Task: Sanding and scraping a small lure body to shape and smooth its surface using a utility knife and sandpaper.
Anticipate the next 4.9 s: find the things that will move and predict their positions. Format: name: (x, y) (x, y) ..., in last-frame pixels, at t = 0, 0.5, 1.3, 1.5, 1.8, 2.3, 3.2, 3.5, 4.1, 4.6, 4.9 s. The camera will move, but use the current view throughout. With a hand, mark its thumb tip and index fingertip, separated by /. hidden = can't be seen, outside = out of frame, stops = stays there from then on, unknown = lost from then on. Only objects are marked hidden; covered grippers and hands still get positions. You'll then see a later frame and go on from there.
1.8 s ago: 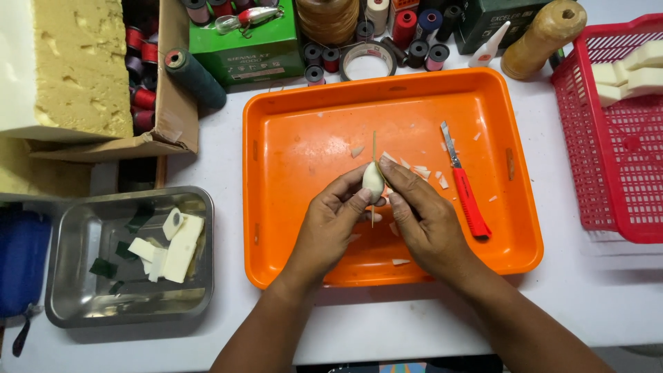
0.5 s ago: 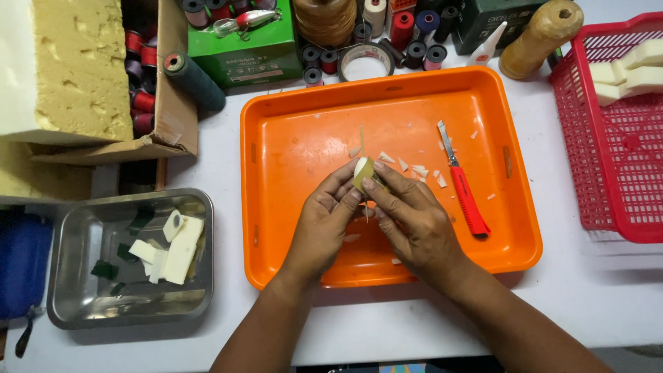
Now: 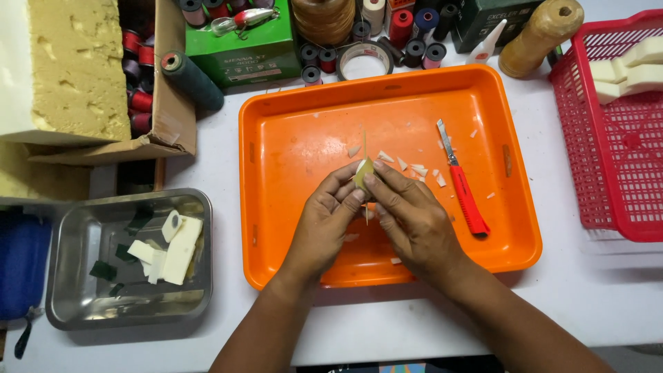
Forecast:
small piece of sandpaper: (366, 175) (370, 176) (367, 174) (364, 174) (372, 171) (380, 168) (363, 176) (375, 170) (373, 171) (371, 172) (364, 175)
right hand: (378, 204)/(363, 176) (383, 200)/(368, 170) (380, 203)/(367, 172) (377, 203)/(362, 174) (385, 199)/(370, 169) (395, 191)/(378, 161) (377, 206)/(362, 179) (389, 195)/(374, 167) (390, 196)/(375, 167) (385, 199)/(372, 170) (377, 205)/(365, 179)

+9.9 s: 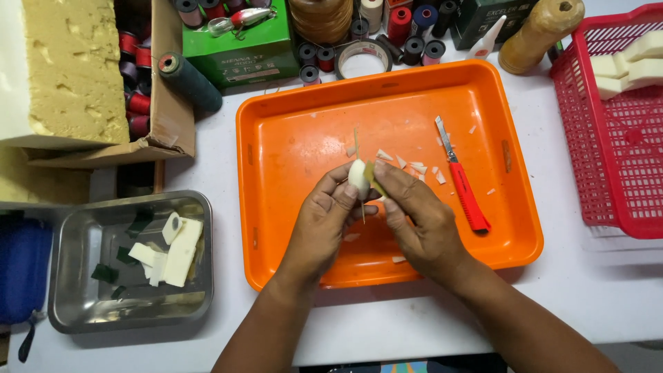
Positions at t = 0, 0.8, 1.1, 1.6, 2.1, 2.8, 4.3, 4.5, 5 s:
small piece of sandpaper: (373, 177) (376, 172) (375, 173) (364, 177) (360, 178) (368, 177) (360, 178) stops
right hand: (387, 201)/(373, 172) (394, 196)/(380, 164) (391, 196)/(377, 166) (379, 206)/(366, 176) (377, 210)/(360, 183) (385, 202)/(368, 171) (374, 210)/(361, 181) (373, 211)/(360, 182) (373, 210)/(358, 186)

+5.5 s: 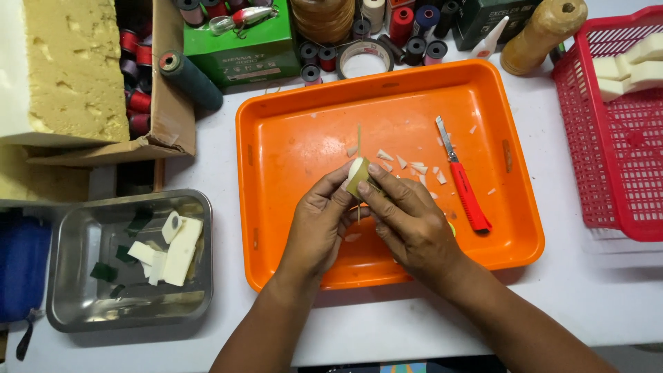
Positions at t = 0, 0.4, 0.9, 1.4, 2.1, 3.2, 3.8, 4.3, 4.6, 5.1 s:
white foam lure body on a stick: (355, 171) (356, 171) (365, 180) stops
small piece of sandpaper: (358, 177) (359, 177) (388, 165) (370, 175) (374, 168) (372, 171) stops
left hand: (354, 181)/(359, 160) (357, 183)/(360, 160) (361, 193)/(362, 170) (364, 196)/(363, 168) (361, 198)/(366, 168) (359, 194)/(359, 162) (357, 186)/(363, 160) (358, 190)/(361, 164) (353, 193)/(360, 169) (358, 191)/(363, 169)
right hand: (375, 212)/(358, 185) (376, 211)/(359, 186) (408, 188)/(392, 153) (391, 201)/(375, 171) (389, 196)/(374, 166) (386, 197)/(373, 168) (382, 201)/(369, 174) (387, 195)/(372, 168) stops

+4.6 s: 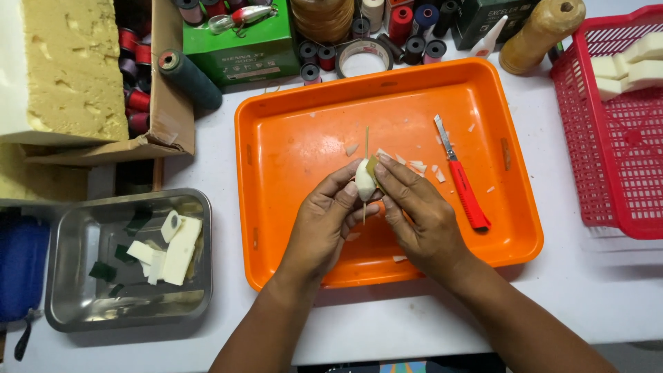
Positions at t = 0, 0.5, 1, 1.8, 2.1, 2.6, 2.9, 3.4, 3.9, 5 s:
white foam lure body on a stick: (364, 179) (364, 179) (359, 173) (362, 176) (355, 169) (364, 177) (355, 169) (357, 171) (364, 181) (357, 171)
small piece of sandpaper: (372, 169) (372, 172) (364, 175) (368, 173) (360, 178) (374, 169) (360, 178) (361, 176) (372, 170) (361, 176)
left hand: (353, 191)/(360, 168) (359, 190)/(364, 168) (356, 184)/(361, 162) (357, 187)/(362, 164) (352, 181)/(356, 156) (356, 187)/(363, 160) (351, 181)/(355, 152) (355, 182)/(362, 161) (350, 184)/(362, 164) (350, 183)/(357, 158)
right hand: (387, 196)/(374, 166) (385, 197)/(372, 168) (377, 204)/(364, 177) (382, 202)/(367, 172) (377, 212)/(358, 189) (393, 197)/(375, 165) (376, 209)/(362, 183) (379, 207)/(364, 182) (384, 197)/(373, 167) (379, 207)/(362, 181)

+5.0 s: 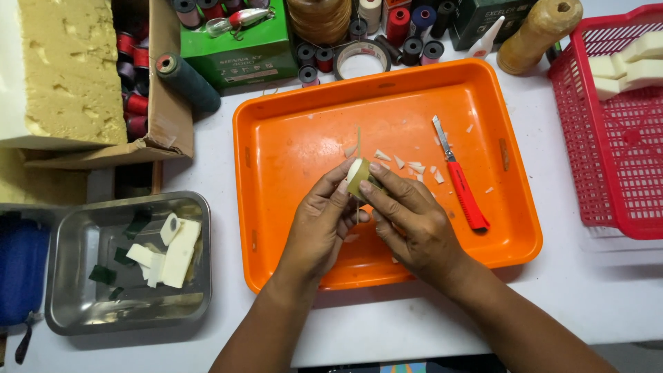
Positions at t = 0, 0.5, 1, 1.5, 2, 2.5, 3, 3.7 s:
white foam lure body on a stick: (354, 173) (352, 173) (363, 181) (363, 182) (352, 174) (351, 173) (366, 187) (366, 186)
small piece of sandpaper: (358, 178) (356, 179) (372, 169) (369, 172) (356, 181) (355, 181) (372, 168) (372, 167)
left hand: (348, 184)/(355, 159) (350, 184)/(357, 159) (353, 194)/(361, 168) (357, 192)/(364, 166) (346, 185)/(355, 164) (347, 181)/(358, 162) (354, 195)/(365, 171) (358, 195)/(363, 167)
right hand: (376, 209)/(359, 183) (371, 212)/(356, 187) (386, 197)/(372, 168) (383, 200)/(368, 173) (375, 211)/(356, 190) (373, 213)/(355, 194) (387, 197)/(373, 168) (388, 196)/(374, 169)

